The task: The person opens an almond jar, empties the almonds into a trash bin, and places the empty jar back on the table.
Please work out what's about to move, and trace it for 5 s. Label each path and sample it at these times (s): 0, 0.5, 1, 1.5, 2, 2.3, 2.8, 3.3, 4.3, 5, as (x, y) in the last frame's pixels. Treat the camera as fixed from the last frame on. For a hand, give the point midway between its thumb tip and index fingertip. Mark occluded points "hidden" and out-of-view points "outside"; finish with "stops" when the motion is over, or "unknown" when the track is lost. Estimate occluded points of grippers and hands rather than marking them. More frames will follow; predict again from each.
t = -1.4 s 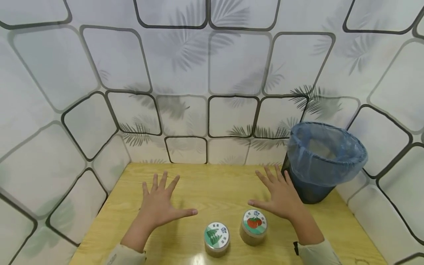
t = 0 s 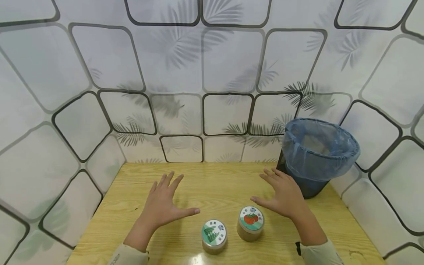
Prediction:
left hand: (191, 190) (192, 194) (193, 193) (197, 192) (202, 191) (205, 193) (210, 192) (215, 189) (224, 187) (232, 188)
right hand: (255, 185) (257, 186) (260, 184) (263, 182) (267, 180) (271, 178) (278, 173) (287, 172) (293, 168) (300, 166)

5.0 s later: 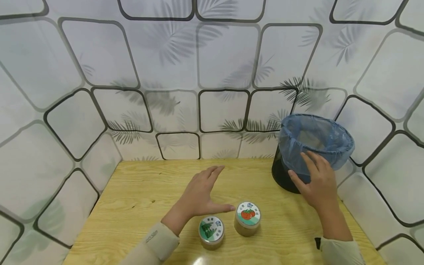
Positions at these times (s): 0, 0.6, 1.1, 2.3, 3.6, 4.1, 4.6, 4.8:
right hand: (296, 162) (304, 161) (308, 159) (318, 156) (327, 150) (328, 147) (323, 145) (322, 145)

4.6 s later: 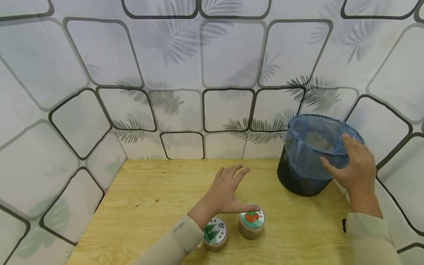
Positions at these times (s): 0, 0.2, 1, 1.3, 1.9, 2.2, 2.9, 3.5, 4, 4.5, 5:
left hand: (254, 186) (254, 187) (257, 183) (261, 179) (269, 167) (272, 160) (285, 159) (296, 151) (300, 149) (315, 149) (318, 145)

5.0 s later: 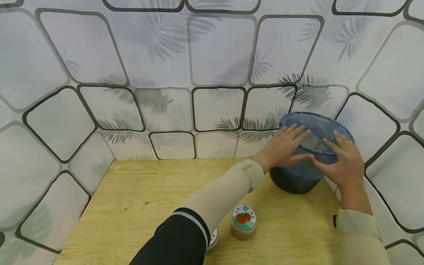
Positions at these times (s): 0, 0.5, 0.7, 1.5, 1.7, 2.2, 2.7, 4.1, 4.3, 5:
black trash bin with blue liner: (310, 152) (309, 152) (309, 152) (308, 152) (307, 152) (300, 152) (283, 153) (227, 157) (225, 158) (220, 158)
right hand: (316, 149) (317, 150) (316, 150) (315, 150) (315, 150) (307, 150) (290, 151) (234, 156) (231, 156) (227, 156)

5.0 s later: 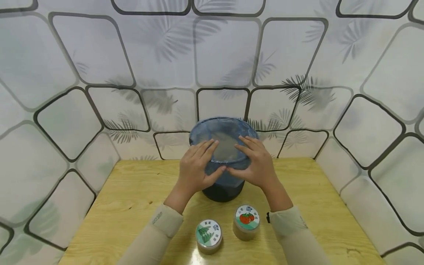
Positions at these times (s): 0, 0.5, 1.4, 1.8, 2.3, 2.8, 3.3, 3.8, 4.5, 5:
left hand: (222, 154) (221, 155) (218, 155) (211, 160) (206, 169) (205, 175) (210, 185) (217, 193) (230, 209) (237, 214)
right hand: (231, 156) (230, 157) (238, 155) (249, 164) (258, 172) (263, 181) (267, 188) (265, 197) (260, 213) (258, 220)

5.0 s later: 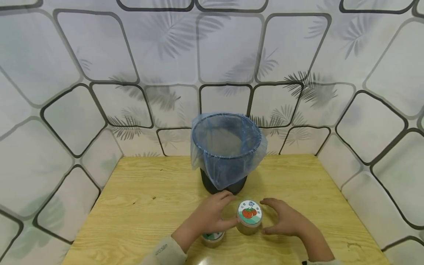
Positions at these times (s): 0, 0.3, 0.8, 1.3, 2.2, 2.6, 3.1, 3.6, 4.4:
left hand: (239, 208) (243, 211) (247, 213) (249, 215) (253, 216) (253, 217) (251, 215) (249, 213) (244, 210)
right hand: (260, 215) (257, 215) (254, 215) (252, 214) (246, 220) (245, 220) (245, 220) (245, 218) (243, 212)

